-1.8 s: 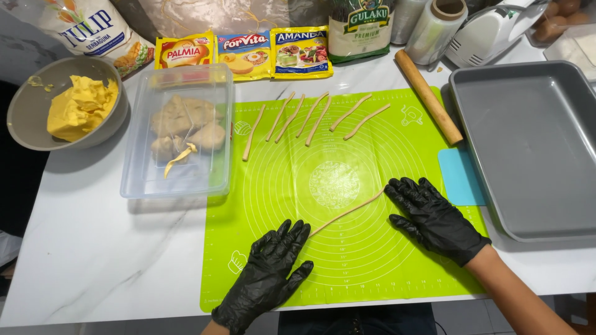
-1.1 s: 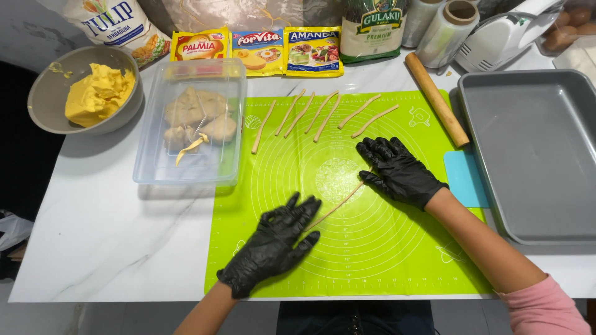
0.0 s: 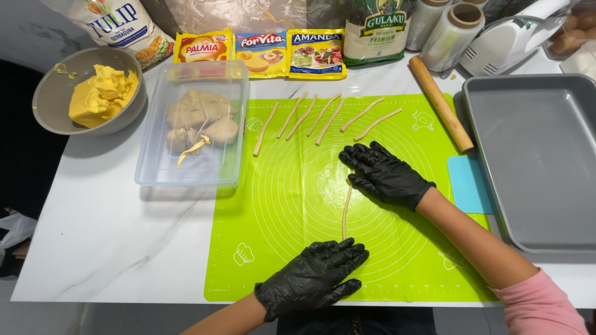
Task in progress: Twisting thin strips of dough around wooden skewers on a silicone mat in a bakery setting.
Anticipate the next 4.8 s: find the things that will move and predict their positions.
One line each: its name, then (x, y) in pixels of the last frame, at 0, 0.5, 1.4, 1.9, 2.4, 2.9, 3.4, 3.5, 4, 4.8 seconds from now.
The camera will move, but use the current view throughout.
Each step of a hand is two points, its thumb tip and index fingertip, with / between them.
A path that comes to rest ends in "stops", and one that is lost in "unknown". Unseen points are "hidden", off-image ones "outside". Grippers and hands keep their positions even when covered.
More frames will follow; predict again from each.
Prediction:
thin dough strip: (346, 210) (353, 191) (351, 210) (342, 210) (350, 204) (348, 205) (348, 199) (354, 191) (366, 151) (366, 144)
left hand: (356, 286)/(366, 255) (354, 244)/(354, 249) (306, 269)/(326, 252) (305, 266)/(338, 251) (301, 263)/(329, 244) (306, 262)/(328, 247) (326, 250)/(349, 246) (332, 251)/(351, 248) (338, 169)/(348, 165) (373, 121)/(381, 97)
right hand: (353, 182)/(340, 156) (363, 166)/(356, 165) (392, 205)/(379, 178) (361, 183)/(351, 156) (390, 196)/(375, 170) (383, 194)/(372, 170) (372, 166)/(347, 156) (369, 162)/(348, 158) (381, 143)/(371, 131) (380, 139)/(373, 97)

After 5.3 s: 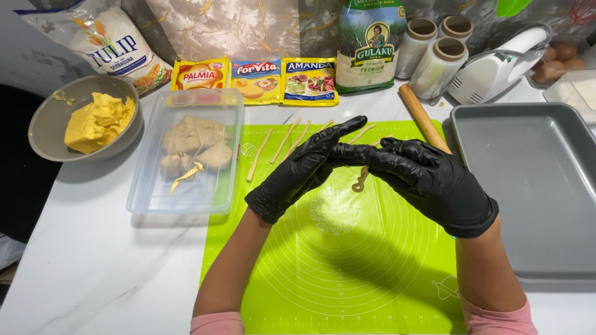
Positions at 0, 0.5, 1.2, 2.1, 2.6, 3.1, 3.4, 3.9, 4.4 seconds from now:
thin dough strip: (360, 180) (379, 166) (372, 177) (361, 199) (364, 213) (379, 205) (373, 203) (377, 186) (384, 177)
left hand: (334, 147)/(357, 123) (267, 114)/(288, 127) (319, 145)/(326, 156) (336, 156)/(346, 164) (326, 171)/(327, 177) (286, 146)/(301, 141) (360, 218)/(372, 186) (355, 193)/(370, 184) (308, 189)/(313, 117)
right hand: (380, 171)/(372, 154) (396, 165)/(385, 139) (381, 174)/(368, 140) (378, 197)/(372, 163) (381, 204)/(378, 175) (393, 200)/(389, 162) (387, 198)/(382, 169) (385, 188)/(377, 162) (408, 171)/(401, 154)

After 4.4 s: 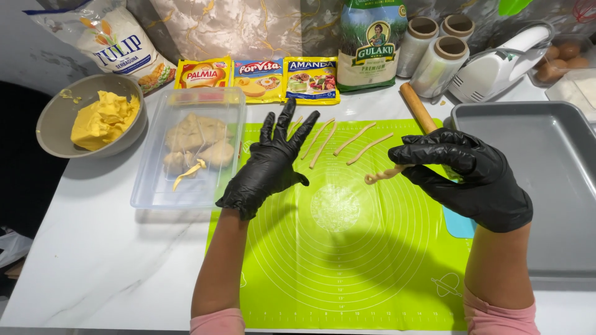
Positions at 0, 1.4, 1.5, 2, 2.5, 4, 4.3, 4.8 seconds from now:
thin dough strip: (384, 174) (393, 174) (389, 177) (392, 184) (386, 184) (369, 170) stops
left hand: (309, 186)/(314, 115) (184, 259)/(191, 234) (136, 276)/(130, 248) (97, 243)/(96, 224) (210, 174)/(210, 143) (354, 180)/(357, 168) (353, 179)/(360, 166) (367, 190)/(377, 150)
right hand: (408, 168)/(401, 151) (408, 167)/(403, 150) (410, 168)/(402, 147) (410, 170)/(407, 157) (403, 173)/(396, 156) (429, 138)/(413, 124) (389, 193)/(380, 152) (399, 168)/(390, 152)

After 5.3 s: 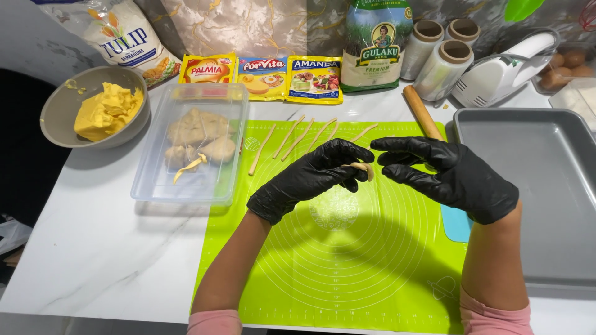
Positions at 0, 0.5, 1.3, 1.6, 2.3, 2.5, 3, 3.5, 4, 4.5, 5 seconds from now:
thin dough strip: (363, 167) (362, 160) (358, 155) (363, 160) (367, 166) (377, 171) (489, 143) (479, 119) (471, 125) (464, 133) (467, 140)
left hand: (359, 169)/(370, 159) (345, 158)/(359, 143) (348, 160)/(354, 149) (352, 161)/(362, 154) (353, 165)/(355, 157) (365, 180)/(372, 162) (357, 173)/(366, 170) stops
right hand: (397, 177)/(377, 143) (383, 169)/(379, 157) (393, 168)/(389, 150) (393, 166)/(389, 151) (400, 175)/(391, 158) (404, 173)/(394, 157) (510, 133)/(497, 127) (494, 109)/(486, 106) (488, 125)/(481, 117) (473, 143)/(471, 136) (486, 155)/(479, 138)

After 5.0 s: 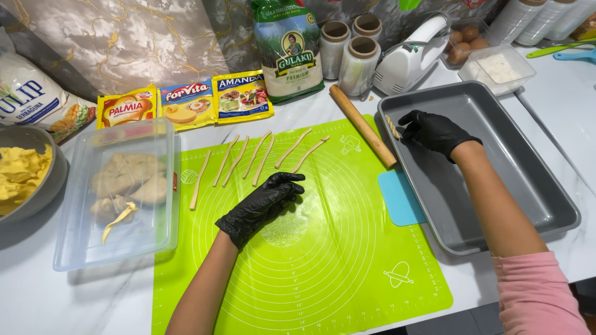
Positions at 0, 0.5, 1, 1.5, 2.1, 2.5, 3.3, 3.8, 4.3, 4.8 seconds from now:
thin dough strip: (309, 153) (309, 153) (309, 153) (309, 153) (305, 159) (309, 153) (304, 156) (265, 208) (290, 223) (287, 220)
left hand: (295, 186)/(303, 178) (294, 185)/(302, 177) (294, 185)/(302, 178) (292, 185)/(300, 180) (290, 242)/(301, 220) (289, 241)/(299, 220) (282, 244)/(292, 219) (262, 261)/(241, 196) (271, 265)/(252, 202) (289, 246)/(276, 196)
right hand: (412, 139)/(404, 124) (400, 135)/(405, 119) (389, 142)/(398, 119) (412, 156)/(402, 122) (322, 151)/(321, 139) (334, 126)/(332, 123) (325, 143)/(313, 131) (275, 190)/(257, 173) (317, 208)/(308, 193) (292, 240)/(286, 198)

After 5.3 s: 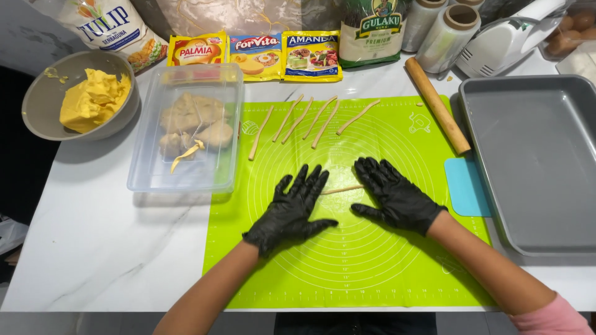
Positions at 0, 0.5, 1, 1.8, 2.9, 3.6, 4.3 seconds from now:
thin dough strip: (342, 190) (338, 173) (341, 187) (330, 182) (354, 194) (349, 196) (353, 178)
left hand: (336, 227)/(329, 175) (349, 213)/(339, 158) (343, 228)/(344, 183) (319, 204)/(304, 158) (351, 249)/(349, 197) (335, 245)/(333, 200) (335, 215)/(334, 171)
right hand: (353, 212)/(353, 170) (338, 206)/(336, 160) (343, 223)/(340, 180) (356, 192)/(354, 155) (362, 226)/(356, 184) (368, 231)/(362, 187) (371, 207)/(368, 164)

